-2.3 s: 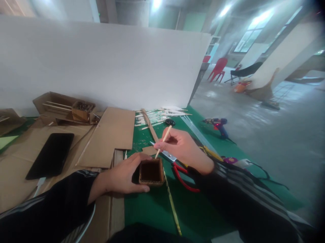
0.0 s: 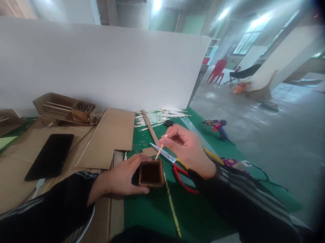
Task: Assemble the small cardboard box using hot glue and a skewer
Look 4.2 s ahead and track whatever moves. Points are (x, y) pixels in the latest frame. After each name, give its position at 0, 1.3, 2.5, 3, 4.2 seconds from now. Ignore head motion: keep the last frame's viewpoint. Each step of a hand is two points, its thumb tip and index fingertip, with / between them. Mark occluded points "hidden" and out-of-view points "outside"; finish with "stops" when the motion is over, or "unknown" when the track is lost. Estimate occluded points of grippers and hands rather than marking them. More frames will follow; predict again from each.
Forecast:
right hand: (160, 139)/(169, 141) (159, 141)/(157, 142) (156, 146)/(157, 151) (152, 148)/(156, 150) (153, 152)/(157, 155)

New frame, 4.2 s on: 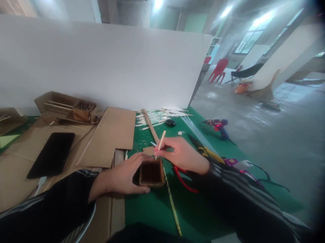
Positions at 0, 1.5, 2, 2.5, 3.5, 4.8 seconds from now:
wooden skewer: (160, 145) (167, 138) (177, 133) (172, 135) (173, 132) (174, 133)
right hand: (154, 151)/(158, 154) (160, 139)/(164, 142) (166, 138)/(172, 140) (163, 140)/(168, 141) (169, 132)/(166, 135) (170, 135)/(166, 138)

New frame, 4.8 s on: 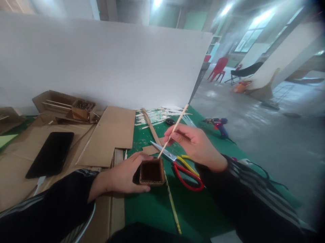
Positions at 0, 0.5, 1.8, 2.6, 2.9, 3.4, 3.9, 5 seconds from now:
wooden skewer: (173, 131) (170, 136) (168, 142) (166, 144) (167, 144) (165, 145) (163, 144) (171, 135)
right hand: (169, 133)/(166, 137) (162, 141)/(167, 145) (161, 148)/(165, 153) (157, 151)/(164, 155) (157, 151)/(163, 155) (156, 152)/(161, 156) (156, 149)/(159, 156) (163, 138)/(163, 144)

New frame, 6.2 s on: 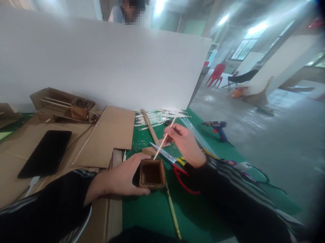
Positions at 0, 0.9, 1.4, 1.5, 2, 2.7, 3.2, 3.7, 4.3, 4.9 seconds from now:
wooden skewer: (166, 135) (164, 130) (164, 138) (165, 137) (164, 138) (164, 141) (164, 141) (164, 142) (163, 143) (162, 144)
right hand: (165, 127)/(167, 133) (160, 128)/(163, 136) (157, 143)/(155, 148) (157, 142)/(156, 147) (156, 143)/(154, 149) (151, 146)/(167, 153) (156, 147)/(155, 150) (152, 147)/(160, 152) (155, 148)/(161, 152) (157, 148)/(160, 152)

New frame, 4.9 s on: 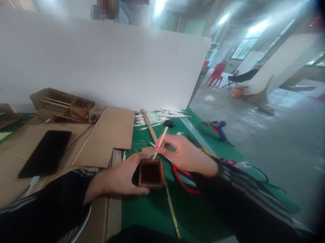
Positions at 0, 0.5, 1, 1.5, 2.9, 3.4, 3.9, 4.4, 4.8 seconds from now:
right hand: (156, 148)/(158, 151) (153, 150)/(157, 152) (152, 149)/(157, 153) (155, 149)/(155, 152) (151, 151)/(156, 153) (154, 152)/(156, 155) (154, 151)/(152, 154) (150, 150)/(158, 154) (151, 147)/(151, 153)

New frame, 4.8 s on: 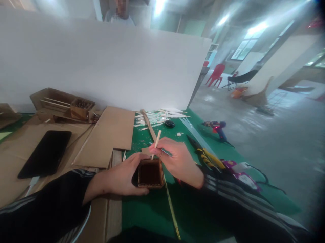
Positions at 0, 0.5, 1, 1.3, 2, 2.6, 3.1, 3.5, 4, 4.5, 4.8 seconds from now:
wooden skewer: (156, 144) (161, 142) (173, 132) (169, 133) (168, 131) (166, 132) (167, 133) (160, 130) (162, 132) stops
right hand: (151, 148)/(151, 154) (152, 144)/(161, 150) (166, 132)/(168, 136) (164, 133)/(165, 137) (164, 128)/(167, 133) (165, 124)/(168, 131) (165, 125)/(169, 132) (156, 124)/(164, 131) (157, 130)/(164, 137) (154, 131)/(161, 138) (156, 133)/(163, 139)

